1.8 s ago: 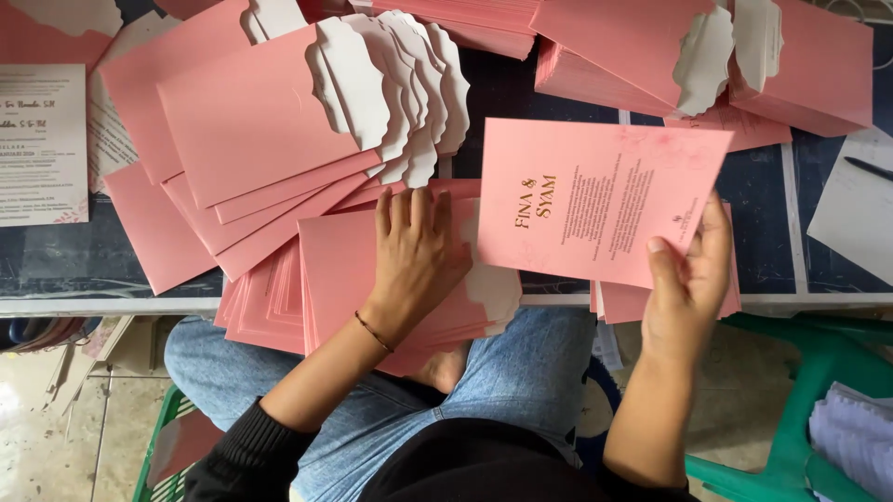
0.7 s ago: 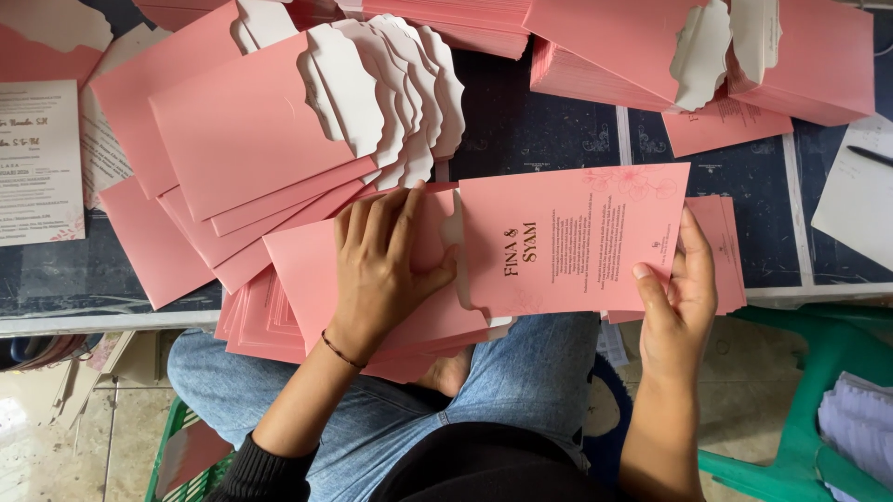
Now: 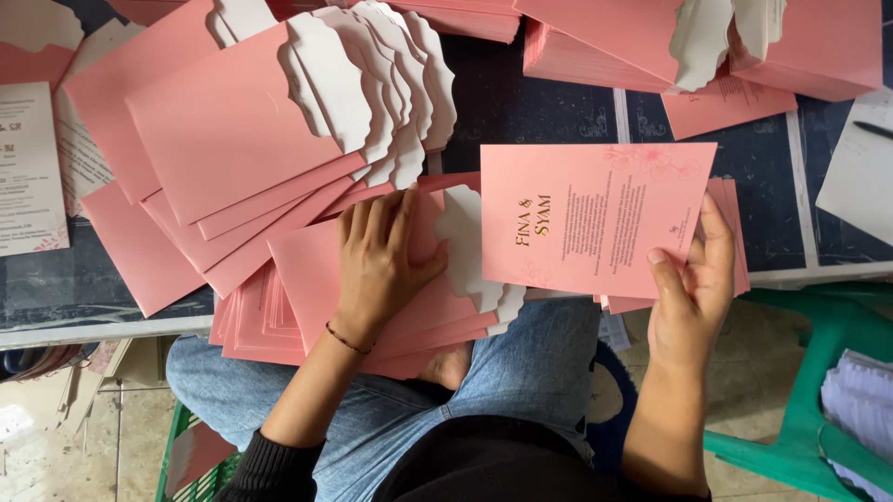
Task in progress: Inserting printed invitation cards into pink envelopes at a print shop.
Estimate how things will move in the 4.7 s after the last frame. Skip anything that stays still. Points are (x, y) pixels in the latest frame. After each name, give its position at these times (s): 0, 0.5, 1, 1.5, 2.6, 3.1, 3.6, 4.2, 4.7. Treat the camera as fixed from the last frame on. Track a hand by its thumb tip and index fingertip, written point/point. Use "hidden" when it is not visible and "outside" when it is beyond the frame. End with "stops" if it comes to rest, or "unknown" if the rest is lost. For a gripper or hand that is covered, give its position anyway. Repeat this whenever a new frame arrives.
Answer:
pink and white invitation card: (593, 219) (546, 229) (505, 247) (489, 255) (555, 235) hidden hidden hidden hidden
pink and white invitation card: (719, 244) (719, 244) (719, 244) (719, 244) (719, 244) (719, 244) (719, 244) (726, 249) (750, 249)
pink envelope with white flap: (384, 272) (371, 270) (438, 329) (438, 329) (438, 329) (438, 329) (438, 329) (438, 286) (388, 292)
left hand: (443, 241)/(414, 185) (437, 238)/(416, 188) (395, 248)/(415, 217) (404, 298)/(404, 282) (444, 262)/(437, 227) (262, 245)/(256, 211) (330, 251)/(272, 187) (476, 283)/(439, 213) (448, 270)/(403, 205)
right hand: (655, 261)/(700, 200) (615, 270)/(656, 218) (592, 289)/(626, 227) (579, 304)/(607, 248) (599, 298)/(622, 266) (647, 266)/(664, 232) (599, 274)/(653, 251) (625, 290)/(646, 244) (752, 295)/(774, 252)

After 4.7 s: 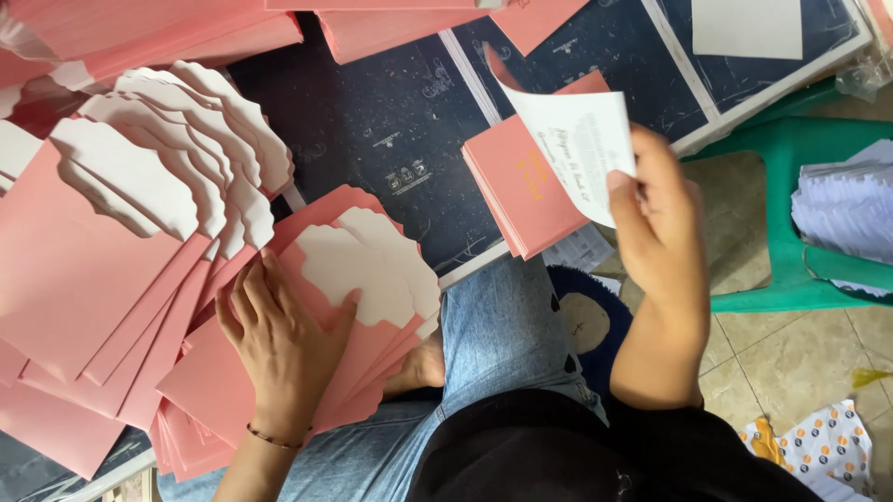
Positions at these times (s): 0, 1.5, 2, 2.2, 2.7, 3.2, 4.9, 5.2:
pink and white invitation card: (572, 146) (434, 244) (671, 74) (626, 70) (624, 116) (468, 202) hidden hidden
pink and white invitation card: (537, 174) (537, 174) (537, 174) (537, 174) (537, 174) (537, 174) (552, 153) (466, 170)
pink envelope with white flap: (286, 342) (282, 332) (276, 335) (273, 347) (279, 336) (304, 332) (119, 239) (87, 369)
left hand: (350, 288)/(264, 252) (343, 277)/(287, 244) (325, 296)/(258, 258) (316, 300)/(254, 263) (322, 299)/(260, 259) (336, 293)/(268, 254) (162, 243)/(55, 242) (418, 324)/(373, 250)
right hand: (615, 184)/(611, 133) (485, 224)/(490, 176) (735, 115)/(752, 132) (625, 140)/(647, 158) (663, 152)/(679, 135) (518, 190)/(550, 111) (495, 271)/(546, 179) (489, 256)/(475, 216)

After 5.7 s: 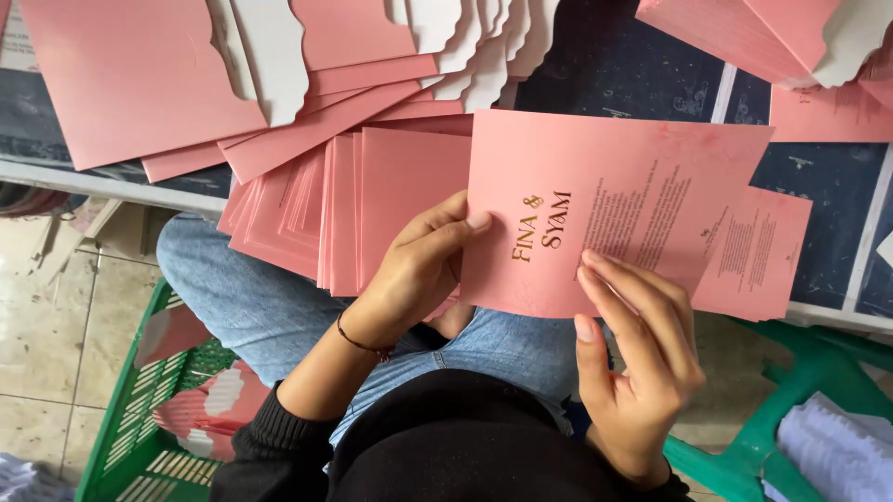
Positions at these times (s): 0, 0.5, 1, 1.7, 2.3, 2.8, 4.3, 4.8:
pink and white invitation card: (600, 216) (503, 224) (468, 215) (753, 165) (750, 190) (691, 234) (587, 246) hidden
pink envelope with white flap: (416, 188) (416, 188) (416, 188) (416, 188) (457, 216) (427, 208) (435, 194) outside
left hand: (479, 222)/(513, 204) (436, 239)/(480, 223) (440, 239)/(478, 221) (524, 213)/(480, 135) (539, 202)/(522, 128) (542, 196)/(507, 103) (562, 218)/(561, 142) outside
right hand: (572, 307)/(581, 273) (534, 314)/(536, 285) (517, 301)/(529, 258) (744, 243)/(820, 213) (743, 248)/(872, 214) (711, 274)/(831, 233) (532, 273)/(511, 239) (654, 249)/(709, 214)

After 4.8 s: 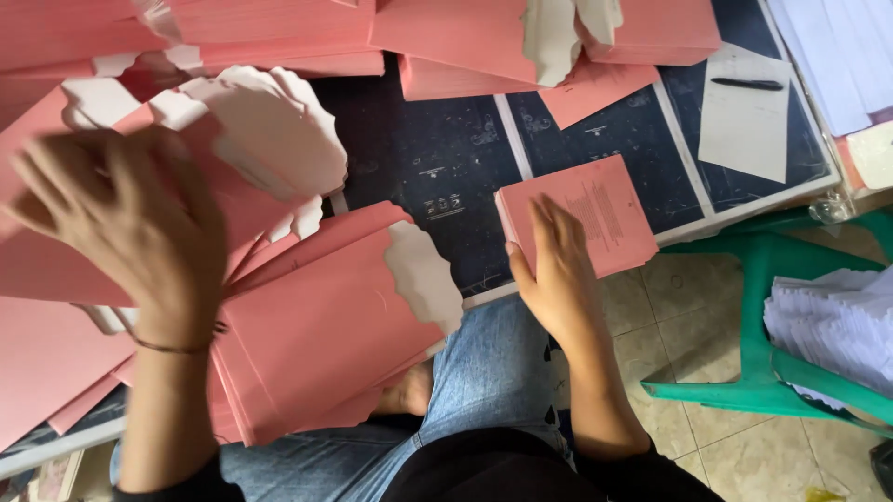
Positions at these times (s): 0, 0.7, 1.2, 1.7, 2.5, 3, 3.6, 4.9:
pink and white invitation card: (579, 219) (579, 219) (581, 212) (569, 206) (565, 203) (565, 183) (498, 200) (413, 242)
pink envelope with white flap: (154, 202) (143, 159) stops
pink envelope with white flap: (335, 321) (335, 321) (335, 321) (335, 321) (314, 346) (295, 352) (297, 364) (293, 358)
left hand: (159, 133)/(163, 149) (348, 279)/(312, 241) (376, 309)/(319, 257) (382, 308)/(316, 256) (405, 318)/(309, 281) (341, 318)/(286, 286) stops
right hand: (512, 252)/(531, 205) (522, 253)/(555, 218) (548, 248)/(545, 220) (552, 238)/(555, 233) (534, 255)/(538, 237) (581, 236)/(583, 216) (570, 216)/(582, 173) (476, 243)/(484, 172)

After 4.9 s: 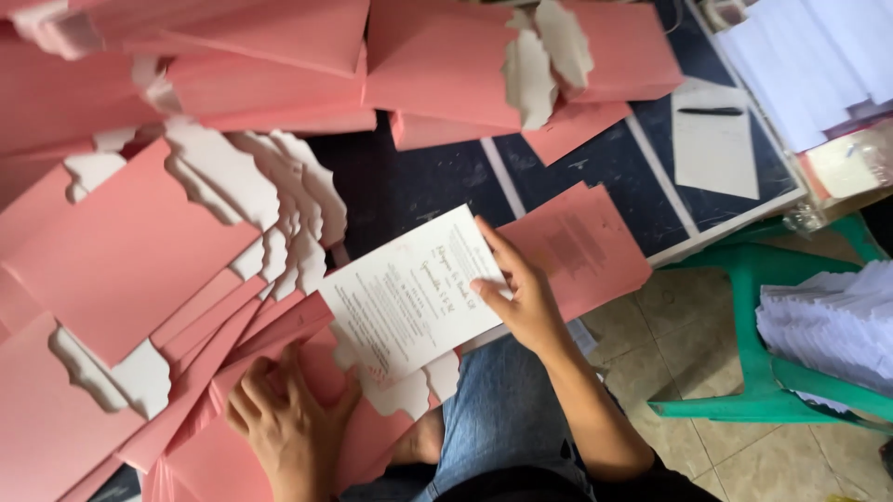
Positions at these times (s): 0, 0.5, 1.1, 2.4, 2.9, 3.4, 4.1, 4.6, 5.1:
pink and white invitation card: (416, 293) (421, 299) (751, 355) (456, 299) (448, 312) (393, 334) (260, 286) hidden hidden
pink and white invitation card: (579, 251) (579, 251) (579, 251) (579, 251) (579, 251) (579, 251) (579, 251) (579, 251) (553, 253)
pink envelope with white flap: (300, 418) (310, 406) (318, 400) (294, 391) (310, 385) (327, 381) (168, 328) (126, 247) (126, 247)
pink envelope with white flap: (428, 333) (428, 333) (428, 333) (428, 333) (428, 333) (428, 333) (428, 333) (428, 333) (340, 362)
left hand: (350, 367)/(291, 347) (358, 355)/(299, 338) (365, 358)/(307, 331) (360, 344)/(288, 308) (389, 342)/(324, 300) (390, 337)/(333, 306) (230, 266)/(175, 235) (310, 283)/(286, 249) (398, 346)/(333, 301)
right hand: (478, 289)/(481, 221) (482, 295)/(484, 228) (764, 283)/(789, 228) (527, 299)/(546, 234) (506, 311)/(518, 240) (386, 424)/(394, 323) (481, 335)/(461, 288) (609, 291)/(589, 251) (513, 303)/(542, 257)

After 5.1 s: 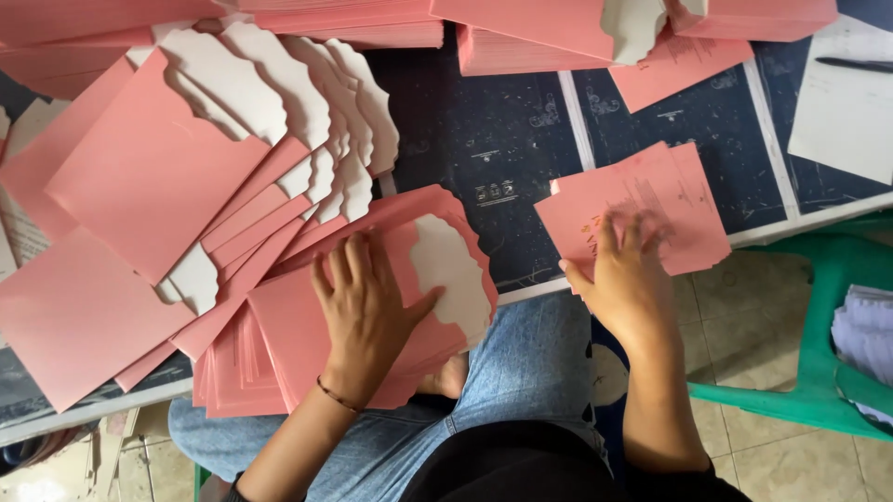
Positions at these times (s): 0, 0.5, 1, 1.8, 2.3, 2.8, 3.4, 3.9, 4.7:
pink and white invitation card: (625, 213) (653, 202) (584, 232) (532, 249) (496, 255) (474, 250) (462, 254) (460, 255) (493, 248)
pink envelope with white flap: (374, 307) (374, 298) (378, 291) (363, 298) (358, 304) (352, 303) (347, 306) (349, 307) (368, 285)
left hand: (435, 292)/(372, 238) (429, 271)/(377, 222) (430, 269)/(381, 215) (426, 264)/(387, 221) (427, 266)/(388, 223) (420, 266)/(389, 219) (419, 262)/(394, 223) (415, 262)/(393, 226) (292, 313)/(256, 276)
right hand: (565, 264)/(608, 216) (733, 252)/(746, 202) (661, 242)/(715, 160) (594, 248)/(644, 188) (552, 246)/(583, 179) (530, 236)/(546, 170) (506, 244)/(519, 179) (499, 250)/(515, 189) (512, 248)/(545, 176)

